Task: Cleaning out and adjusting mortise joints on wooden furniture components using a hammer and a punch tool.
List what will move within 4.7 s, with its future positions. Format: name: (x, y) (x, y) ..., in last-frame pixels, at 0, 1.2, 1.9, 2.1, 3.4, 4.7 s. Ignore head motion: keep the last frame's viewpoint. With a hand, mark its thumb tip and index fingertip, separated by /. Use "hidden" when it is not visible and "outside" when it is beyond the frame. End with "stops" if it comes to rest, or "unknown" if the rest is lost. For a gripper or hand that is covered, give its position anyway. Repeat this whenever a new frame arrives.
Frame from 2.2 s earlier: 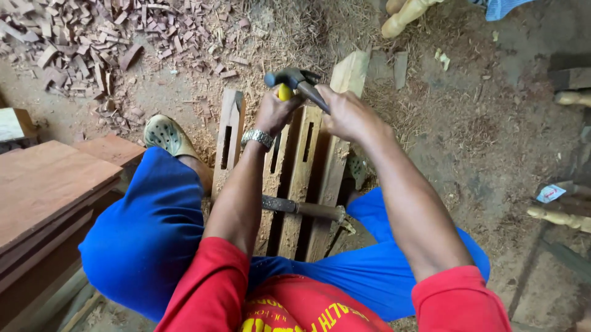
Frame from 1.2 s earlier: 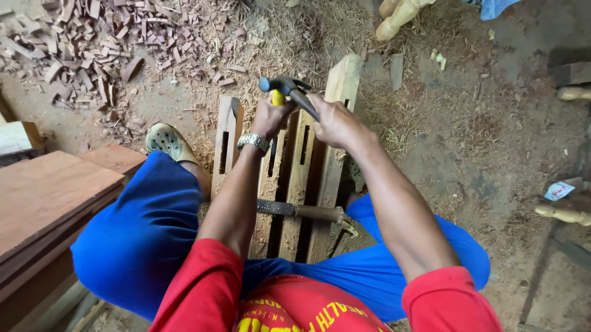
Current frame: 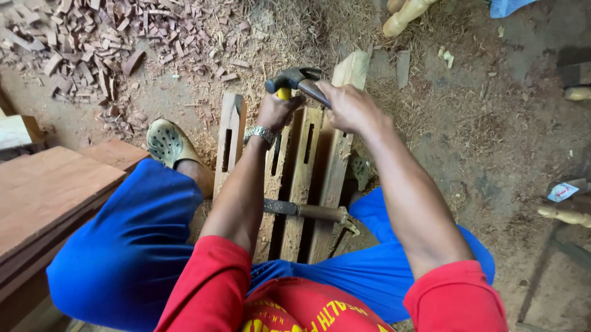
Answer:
claw hammer with dark handle: (312, 90) (314, 102) (380, 45) (318, 57) (380, 156) (323, 101)
yellow-handled chisel: (284, 95) (276, 151) (276, 98) (273, 97) (277, 99) (288, 99)
left hand: (301, 97)/(294, 97) (299, 141)/(285, 149) (296, 100)/(290, 106) (294, 102)/(289, 107) (294, 95)/(289, 102) (302, 99)/(294, 95)
right hand: (338, 111)/(322, 80) (329, 125)/(320, 85) (358, 53)/(376, 6) (322, 90)/(322, 64) (364, 174)/(380, 144) (347, 108)/(345, 77)

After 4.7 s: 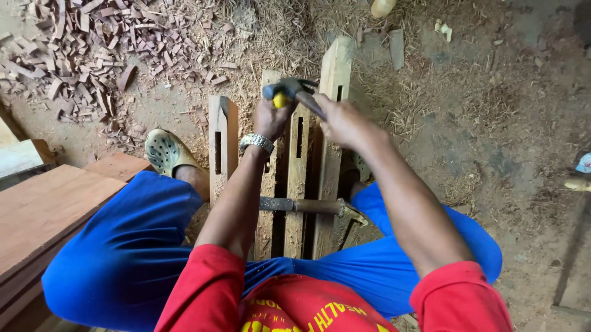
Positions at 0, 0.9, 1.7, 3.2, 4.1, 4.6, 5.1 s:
claw hammer with dark handle: (309, 101) (331, 114) (367, 116) (327, 130) (373, 183) (328, 187) (305, 189)
yellow-handled chisel: (280, 101) (272, 113) (288, 125) (281, 141) (269, 148) (265, 160) (272, 170)
left hand: (293, 100)/(286, 97) (297, 118)/(285, 127) (306, 130)/(294, 131) (300, 139)/(288, 141) (291, 139)/(279, 151) (288, 156)/(278, 160) (288, 163)/(285, 162)
right hand: (333, 105)/(329, 74) (334, 144)/(335, 111) (353, 148)/(370, 116) (330, 161)/(332, 128) (348, 191)/(364, 189) (319, 204)/(335, 193) (317, 209)/(325, 193)

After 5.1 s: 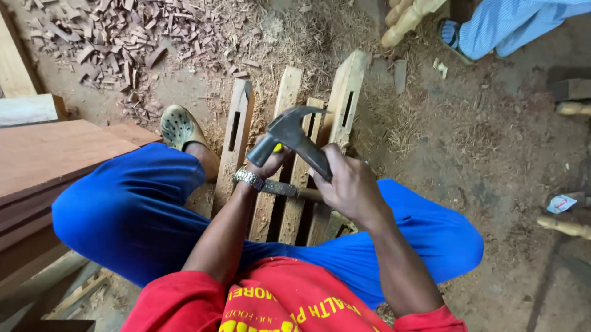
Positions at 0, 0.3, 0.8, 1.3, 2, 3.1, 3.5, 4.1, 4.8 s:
claw hammer with dark handle: (310, 154) (325, 164) (362, 189) (327, 155) (334, 155) (423, 203) (326, 165) (355, 161) (348, 169)
yellow-handled chisel: (278, 148) (279, 146) (279, 141) (281, 131) (291, 132) (292, 145) (286, 146) (281, 122) (294, 139)
left hand: (293, 144)/(291, 143) (300, 143)/(290, 144) (296, 136)/(291, 141) (299, 133)/(295, 139) (302, 131)/(303, 131) (307, 146)/(296, 152) (300, 150)/(297, 151) (304, 128)/(296, 130) (311, 148)/(300, 145)
right hand: (318, 174)/(328, 159) (318, 171)/(327, 155) (323, 171)/(339, 163) (326, 179)/(337, 169) (330, 171)/(343, 163) (361, 177)/(380, 168) (325, 187)/(336, 172) (339, 173)/(349, 169) (334, 179)/(346, 173)

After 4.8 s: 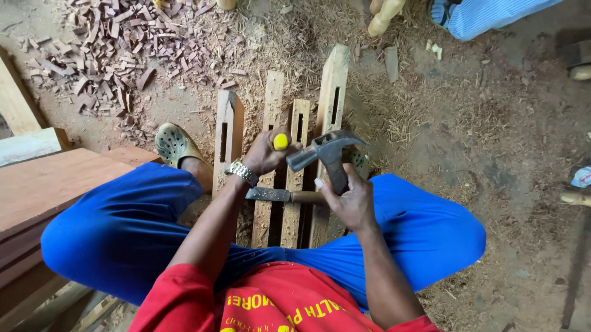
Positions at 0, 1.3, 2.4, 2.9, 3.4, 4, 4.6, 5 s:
claw hammer with dark handle: (334, 168) (342, 173) (352, 171) (356, 170) (353, 170) (338, 165) (313, 142) (308, 138)
yellow-handled chisel: (281, 142) (277, 131) (254, 107) (261, 100) (267, 107) (285, 127) stops
left hand: (299, 149)/(288, 147) (296, 122)/(286, 128) (269, 107)/(264, 99) (277, 106)/(267, 97) (281, 117)/(272, 105) (289, 135)/(289, 122) (286, 134)/(292, 120) (289, 131)/(292, 118)
right hand: (320, 180)/(333, 172) (327, 180)/(338, 173) (332, 179)/(340, 177) (336, 179)/(345, 177) (333, 179)/(342, 178) (321, 175)/(331, 171) (303, 158)/(318, 146) (302, 159)/(314, 151)

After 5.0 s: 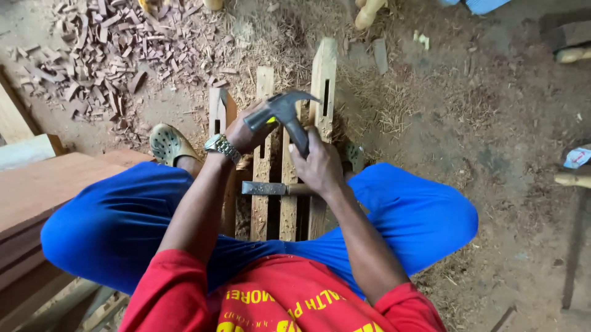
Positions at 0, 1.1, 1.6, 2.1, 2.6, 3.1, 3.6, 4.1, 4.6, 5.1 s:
claw hammer with dark handle: (295, 129) (301, 130) (310, 130) (282, 111) (273, 110) (271, 122) (276, 129) (289, 138) (314, 149) (314, 208)
yellow-handled chisel: (272, 121) (280, 156) (239, 103) (250, 107) hidden hidden hidden (257, 118) (265, 134) (277, 165)
left hand: (277, 124)/(280, 111) (279, 146)/(276, 129) (263, 100)/(257, 103) (271, 105)/(265, 108) (278, 110)/(272, 114) (276, 112)/(273, 107) (277, 113)/(272, 116) (274, 119)/(267, 118) (282, 130)/(272, 134) (285, 163)/(285, 155)
right hand: (291, 151)/(302, 142) (294, 149)/(307, 140) (296, 148)/(307, 141) (274, 128)/(286, 116) (278, 127)/(282, 112) (284, 138)/(285, 120) (290, 149)/(294, 132) (299, 157)/(303, 143) (308, 161)/(322, 155) (316, 208)/(327, 202)

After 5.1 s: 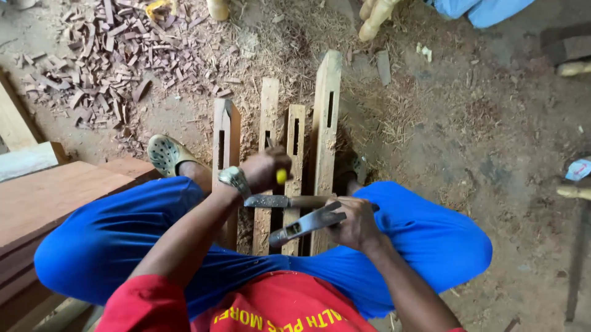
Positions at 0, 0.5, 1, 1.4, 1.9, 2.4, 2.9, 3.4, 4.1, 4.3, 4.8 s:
claw hammer with dark handle: (319, 219) (311, 230) (303, 225) (302, 218) (303, 224) (303, 202) (299, 213) (302, 205) (301, 205) (293, 211) (288, 229)
yellow-handled chisel: (281, 174) (271, 191) (273, 188) (270, 189) (270, 194) (269, 194) (270, 193) (270, 193) (269, 183) (267, 187) (264, 186)
left hand: (289, 172)/(288, 164) (275, 201)/(281, 191) (281, 198)/(279, 188) (276, 201)/(276, 186) (276, 199)/(277, 190) (274, 196)/(278, 187) (270, 193)/(278, 183) (272, 197)/(281, 185) (272, 187)/(279, 178) (271, 199)/(276, 186) (271, 196)/(272, 184)
right hand: (320, 219)/(332, 213) (306, 224)/(326, 218) (299, 219)/(316, 214) (315, 210)/(316, 205) (307, 207)/(314, 207) (314, 205)/(315, 204) (311, 205)/(309, 203) (313, 208)/(312, 206) (317, 206)/(316, 199) (311, 205)/(307, 200) (283, 209)/(298, 206)

